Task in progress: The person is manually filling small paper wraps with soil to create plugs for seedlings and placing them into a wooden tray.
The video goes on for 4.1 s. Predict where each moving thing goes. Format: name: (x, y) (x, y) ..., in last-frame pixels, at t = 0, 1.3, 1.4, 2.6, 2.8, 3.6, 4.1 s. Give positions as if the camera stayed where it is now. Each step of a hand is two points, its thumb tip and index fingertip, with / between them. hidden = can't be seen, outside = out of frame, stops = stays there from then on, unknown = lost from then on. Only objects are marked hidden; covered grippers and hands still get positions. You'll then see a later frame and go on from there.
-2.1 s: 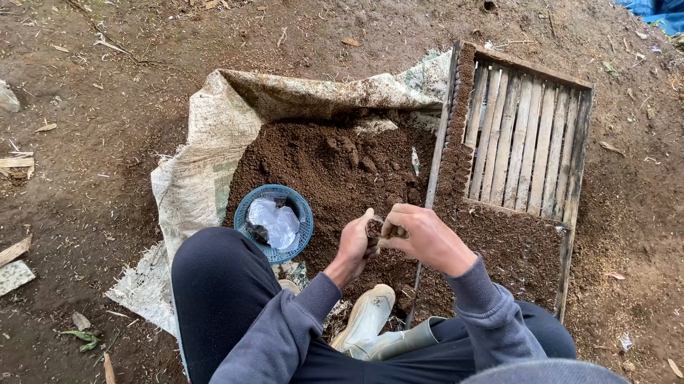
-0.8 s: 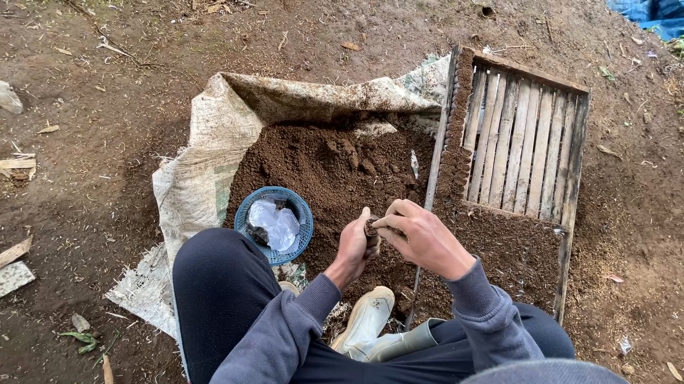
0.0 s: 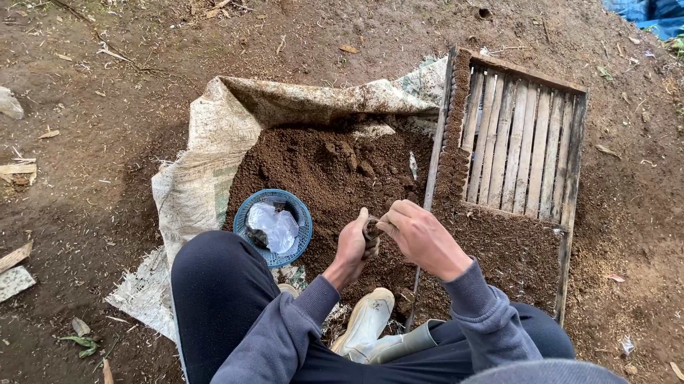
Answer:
small soil-filled seedling wrap: (372, 229) (378, 232) (377, 232) (375, 225) (374, 224) (372, 226) (351, 213)
left hand: (365, 206)/(375, 231) (366, 206)/(389, 233) (365, 206)/(389, 233) (361, 203)/(384, 227) (359, 199)/(383, 222) (359, 201)/(384, 223) (332, 194)/(359, 209)
right hand: (383, 225)/(386, 228) (380, 233)/(382, 223) (382, 230)/(384, 224) (388, 220)/(385, 216) (386, 238)/(384, 234) (385, 241)/(380, 233) (360, 257)/(364, 238)

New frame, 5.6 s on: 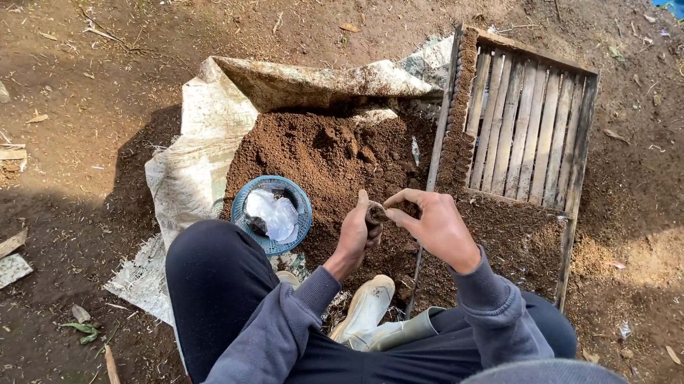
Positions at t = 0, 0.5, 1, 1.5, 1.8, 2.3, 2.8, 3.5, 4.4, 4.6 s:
right hand: (393, 220)/(386, 211) (385, 215)/(379, 210) (385, 214)/(377, 211) (394, 211)/(381, 205) (386, 215)/(381, 213) (391, 221)/(385, 220) (394, 223)/(385, 219) (392, 221)/(383, 216) (392, 230)/(380, 229) (388, 216)/(377, 206)

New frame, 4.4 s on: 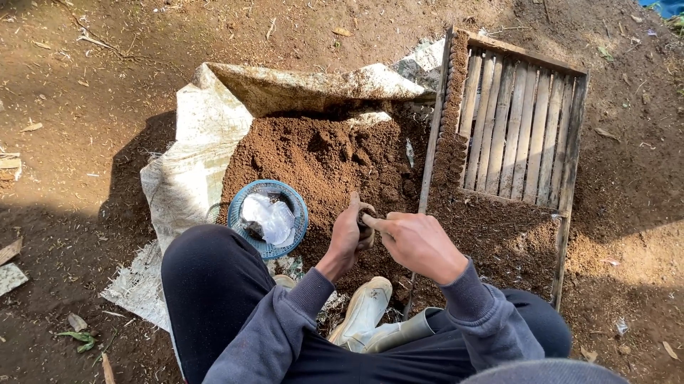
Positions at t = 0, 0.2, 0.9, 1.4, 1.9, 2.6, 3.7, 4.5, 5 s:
small soil-filled seedling wrap: (366, 220) (361, 214) (361, 211) (358, 212) (360, 216) (337, 200) (360, 213) stops
left hand: (355, 196)/(373, 216) (349, 186)/(369, 210) (347, 186)/(370, 196) (346, 189)/(366, 201) (348, 194)/(366, 207) (324, 185)/(344, 195) (346, 195)/(367, 215) stops
right hand: (386, 231)/(374, 231) (382, 217)/(371, 207) (382, 211)/(371, 202) (373, 226)/(365, 220) (379, 231)/(369, 229) (342, 267)/(343, 248) (377, 207)/(371, 199) (377, 221)/(369, 217) (381, 217)/(374, 211)

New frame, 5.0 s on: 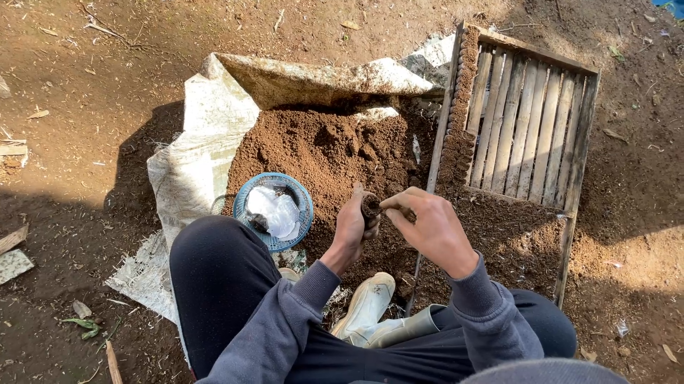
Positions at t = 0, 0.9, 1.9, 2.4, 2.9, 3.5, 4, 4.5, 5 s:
small soil-filled seedling wrap: (370, 208) (367, 206) (368, 208) (366, 206) (347, 190) (352, 196) (365, 204) stops
left hand: (356, 185)/(372, 206) (357, 185)/(371, 207) (359, 186)/(374, 203) (355, 183)/(370, 202) (330, 172)/(355, 185) (338, 177)/(356, 193) (352, 183)/(368, 201) stops
right hand: (391, 212)/(384, 206) (385, 215)/(372, 211) (394, 217)/(377, 211) (387, 213)/(369, 208) (351, 233)/(354, 225) (357, 239)/(360, 242) (383, 198)/(377, 189) (391, 201)/(376, 186) (390, 215)/(374, 212)

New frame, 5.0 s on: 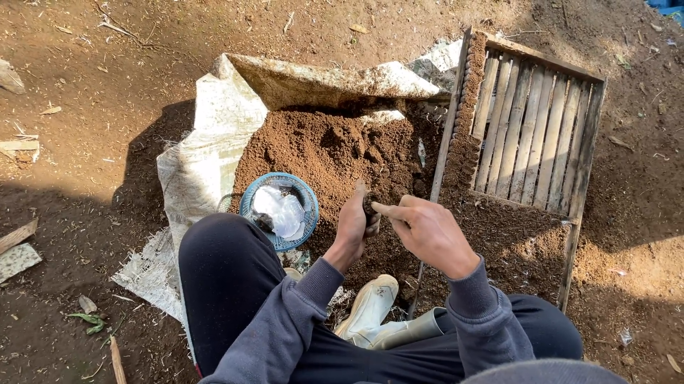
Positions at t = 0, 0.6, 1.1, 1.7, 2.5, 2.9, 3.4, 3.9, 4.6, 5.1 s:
small soil-filled seedling wrap: (371, 207) (381, 207) (386, 204) (375, 206) (369, 204) (387, 205) (387, 204) (371, 201) (376, 204) (374, 206)
left hand: (359, 183)/(372, 204) (359, 181)/(391, 199) (372, 183)/(390, 200) (363, 181)/(380, 198) (349, 181)/(369, 196) (365, 190)/(383, 191) (373, 197)/(378, 184) (358, 179)/(373, 197) (370, 177)/(370, 203) (367, 177)/(377, 194)
right hand: (396, 217)/(380, 214) (383, 220)/(381, 191) (390, 219)/(382, 187) (374, 194)/(380, 178) (390, 184)/(373, 181) (377, 195)/(387, 200) (373, 197)/(388, 202) (373, 213)/(388, 180) (384, 208)/(387, 172) (364, 221)/(374, 175)

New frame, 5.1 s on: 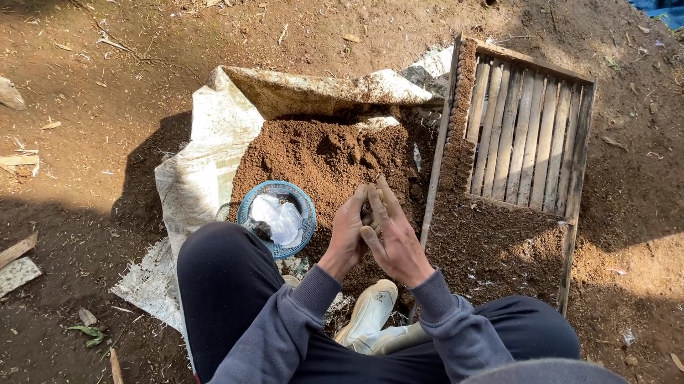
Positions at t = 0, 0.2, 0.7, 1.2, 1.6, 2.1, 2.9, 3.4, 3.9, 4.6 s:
small soil-filled seedling wrap: (369, 211) (370, 209) (377, 204) (392, 201) (428, 198) (496, 132) (477, 132) (474, 134) (474, 134) (455, 132)
left hand: (362, 183)/(372, 200) (365, 186)/(366, 211) (356, 190)/(384, 203) (394, 207)/(397, 209) (407, 221)/(405, 213) (403, 228)/(404, 229) (395, 230)/(394, 233) (393, 233)/(391, 234) (396, 231)/(393, 233) (365, 273)/(358, 271)
right hand: (359, 226)/(368, 181) (369, 219)/(373, 178) (371, 216)/(387, 184) (392, 214)/(405, 182) (427, 207)/(432, 190) (489, 136)/(492, 129) (474, 131)/(468, 124) (473, 131)/(466, 126) (472, 129)/(466, 126) (293, 225)/(295, 225)

